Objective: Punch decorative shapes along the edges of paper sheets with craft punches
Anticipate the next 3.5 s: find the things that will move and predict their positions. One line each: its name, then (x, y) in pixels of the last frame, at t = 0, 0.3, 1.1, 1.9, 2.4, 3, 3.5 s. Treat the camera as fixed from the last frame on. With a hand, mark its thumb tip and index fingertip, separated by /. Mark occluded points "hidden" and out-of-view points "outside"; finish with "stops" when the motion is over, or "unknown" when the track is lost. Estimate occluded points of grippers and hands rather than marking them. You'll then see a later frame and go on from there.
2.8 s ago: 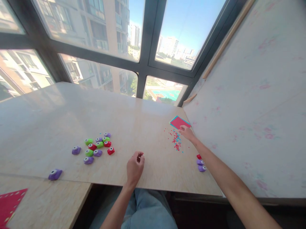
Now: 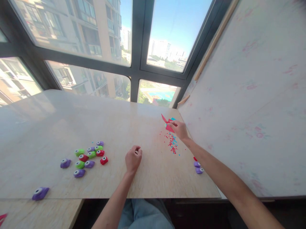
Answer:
red paper sheet: (168, 124) (146, 148) (148, 160) (147, 157) (149, 161) (151, 161) (153, 156)
left hand: (139, 150)/(140, 149) (139, 150)/(142, 155) (137, 155)/(137, 159) (140, 157)/(143, 158) (143, 162)/(138, 169) (140, 161)/(138, 168) (141, 161)/(141, 164)
right hand: (169, 123)/(168, 124) (147, 157)/(145, 159) (163, 161)/(163, 155) (156, 161)/(157, 167) (157, 156)/(154, 155) (160, 157)/(157, 156) (162, 155)/(161, 150)

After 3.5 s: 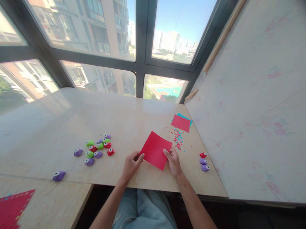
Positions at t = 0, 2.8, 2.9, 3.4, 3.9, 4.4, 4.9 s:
red paper sheet: (156, 150) (154, 147) (154, 148) (158, 133) (183, 120) stops
red paper sheet: hidden hidden hidden (182, 121) (184, 127) hidden hidden
left hand: (145, 154)/(145, 157) (145, 154)/(144, 158) (145, 154)/(144, 158) (150, 139)/(149, 144) (178, 124)/(179, 124) (177, 119)/(175, 117) (188, 125)/(183, 124)

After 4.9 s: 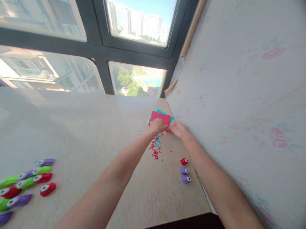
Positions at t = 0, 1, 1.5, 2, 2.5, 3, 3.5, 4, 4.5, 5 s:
yellow paper sheet: hidden (167, 125) (167, 125) (167, 125) (167, 125) (168, 121) (167, 122) (178, 116) (158, 157) (122, 189)
left hand: (168, 126)/(163, 125) (163, 124)/(163, 124) (162, 123)/(161, 124) (166, 125)/(162, 126) (162, 123)/(161, 124) (162, 123)/(161, 124) (161, 125)/(162, 127) (161, 129)/(162, 127) (142, 140)/(145, 138) (64, 216)/(75, 203)

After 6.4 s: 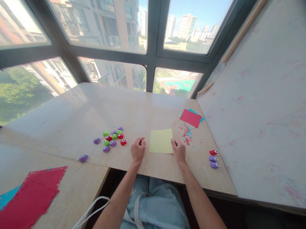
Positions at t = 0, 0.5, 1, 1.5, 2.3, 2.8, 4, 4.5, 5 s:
yellow paper sheet: (161, 141) (161, 142) (160, 144) (160, 147) (161, 146) (161, 146) (160, 148) stops
red craft punch: (123, 142) (123, 142) (123, 142) (135, 143) (143, 138) (144, 139) stops
left hand: (143, 141)/(145, 139) (142, 143)/(144, 142) (128, 146)/(124, 140) (137, 144)/(137, 140) (142, 141)/(144, 137) stops
right hand: (173, 140)/(171, 144) (172, 140)/(172, 147) (171, 141)/(170, 145) (170, 142)/(169, 143) (171, 141)/(169, 142) (171, 141)/(169, 142) (168, 141)/(168, 142) (166, 139)/(167, 143) (166, 139)/(168, 144)

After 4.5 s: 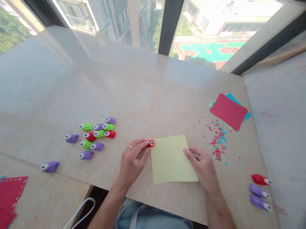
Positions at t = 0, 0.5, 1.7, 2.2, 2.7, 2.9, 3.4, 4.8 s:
left hand: (147, 148)/(151, 144) (147, 148)/(150, 143) (148, 147)/(150, 138) (149, 147)/(150, 139) (147, 142)/(141, 150) (149, 141)/(146, 143) (149, 140)/(146, 141) (151, 140)/(151, 140)
right hand: (185, 150)/(183, 151) (186, 150)/(185, 153) (186, 152)/(184, 153) (185, 152)/(183, 151) (186, 154)/(183, 151) (186, 154)/(183, 151) stops

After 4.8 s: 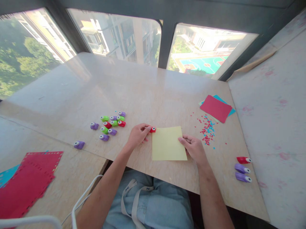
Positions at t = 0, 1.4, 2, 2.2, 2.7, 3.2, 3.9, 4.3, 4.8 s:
left hand: (152, 127)/(152, 129) (156, 128)/(148, 132) (156, 128)/(147, 132) (156, 129)/(147, 131) (156, 129)/(149, 132) (156, 129)/(150, 132) (154, 126)/(150, 130) (153, 125)/(150, 128) (151, 128)/(147, 123)

